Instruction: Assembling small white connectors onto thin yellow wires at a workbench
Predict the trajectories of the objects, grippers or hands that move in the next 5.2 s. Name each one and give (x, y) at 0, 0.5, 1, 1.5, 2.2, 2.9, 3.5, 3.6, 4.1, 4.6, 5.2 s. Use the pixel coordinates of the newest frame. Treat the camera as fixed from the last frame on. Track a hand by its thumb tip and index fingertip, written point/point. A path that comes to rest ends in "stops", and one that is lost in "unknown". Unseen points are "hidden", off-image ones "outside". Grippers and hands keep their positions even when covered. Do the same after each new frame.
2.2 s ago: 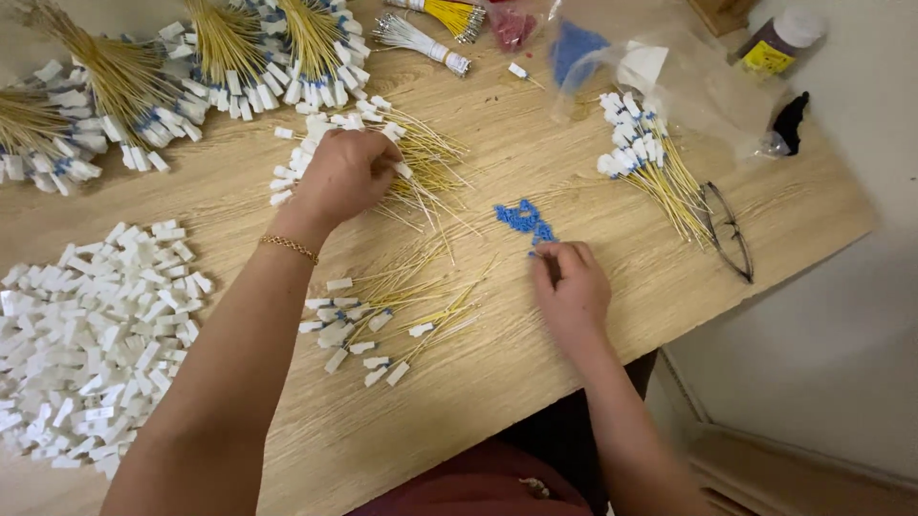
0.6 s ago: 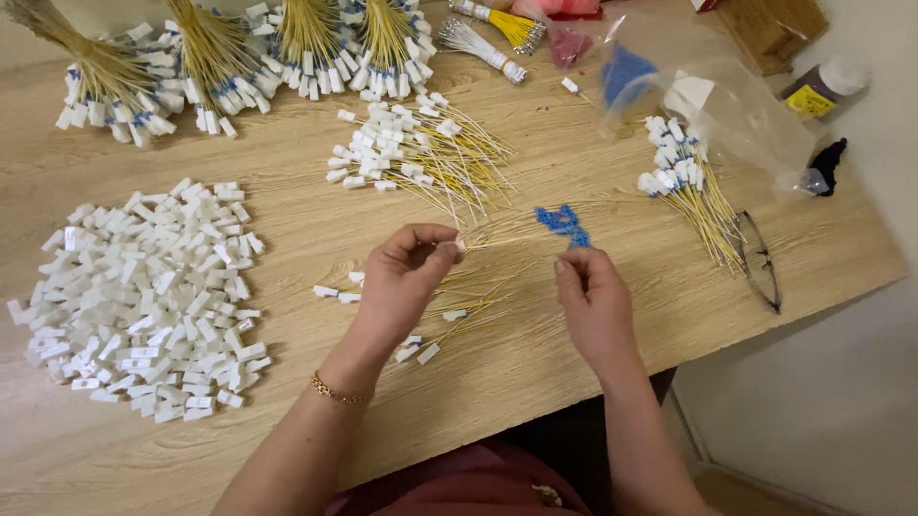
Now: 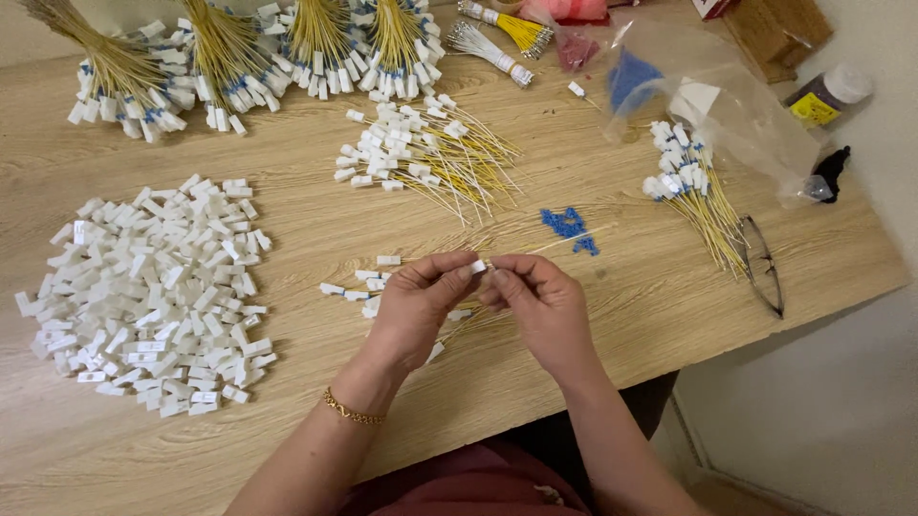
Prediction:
yellow wire with white connector: hidden hidden hidden hidden hidden hidden hidden hidden (503, 172) (443, 178) (472, 239)
left hand: (470, 272)/(471, 255) (496, 283)/(487, 267) (499, 273)/(488, 271) (487, 272)/(476, 268) (478, 272)/(469, 266) (408, 157)/(411, 140) (465, 146)/(465, 138) (464, 149)/(464, 139) (465, 156)/(465, 151) (408, 177)/(412, 155) (430, 247)/(437, 228)
right hand: (493, 273)/(490, 262) (506, 260)/(500, 256) (502, 264)/(498, 255) (503, 269)/(499, 250) (488, 280)/(485, 257) (583, 272)/(579, 258) (589, 267)/(580, 259) (595, 269)/(587, 260) (574, 266)/(577, 256) (574, 264)/(574, 259) (573, 267)/(577, 267)

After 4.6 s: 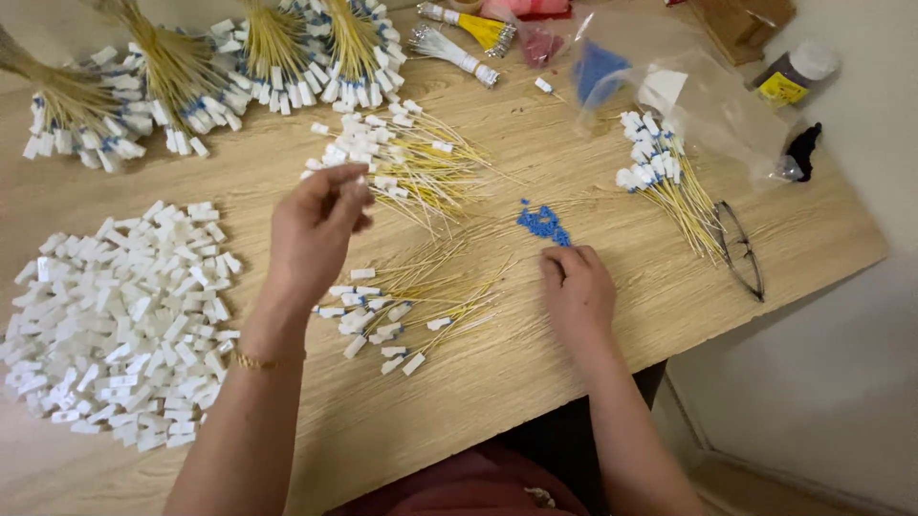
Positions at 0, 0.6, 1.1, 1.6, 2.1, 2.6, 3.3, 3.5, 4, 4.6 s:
yellow wire with white connector: (399, 186) (434, 245) (467, 248) (483, 251) (482, 253) (477, 253) (478, 254) (478, 254) hidden hidden
left hand: (361, 188)/(365, 165) (392, 256)/(398, 237) (431, 276)/(434, 258) (442, 285)/(447, 264) (442, 289)/(447, 270) (442, 291)/(442, 269) (457, 292)/(452, 272) (451, 292)/(446, 270) (392, 284)/(388, 278) (445, 151)/(443, 149)
right hand: (546, 261)/(546, 255) (546, 264)/(551, 263) (483, 290)/(478, 272) (478, 288)/(468, 279) (475, 292)/(470, 284) (468, 297)/(467, 278) (458, 291)/(453, 267) (456, 295)/(450, 267) (555, 277)/(551, 256) (587, 268)/(586, 257)

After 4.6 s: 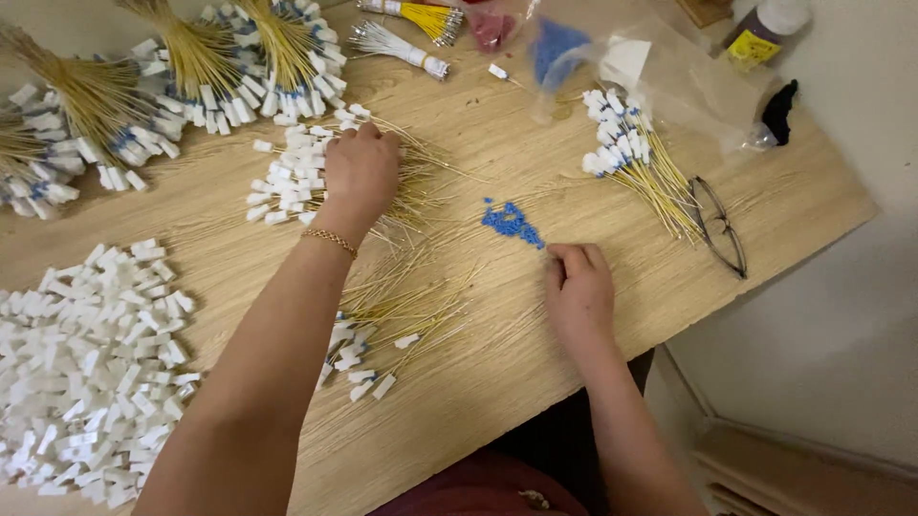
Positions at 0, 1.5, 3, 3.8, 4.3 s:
yellow wire with white connector: hidden (387, 268) (419, 268) (412, 274) (397, 283)
left hand: (392, 154)/(390, 152) (345, 304)/(338, 278) (380, 307)/(379, 294) (392, 312)/(390, 303) (378, 318)/(379, 301)
right hand: (553, 263)/(550, 252) (534, 262)/(546, 259) (391, 313)/(385, 289) (403, 307)/(396, 285) (393, 329)/(383, 300)

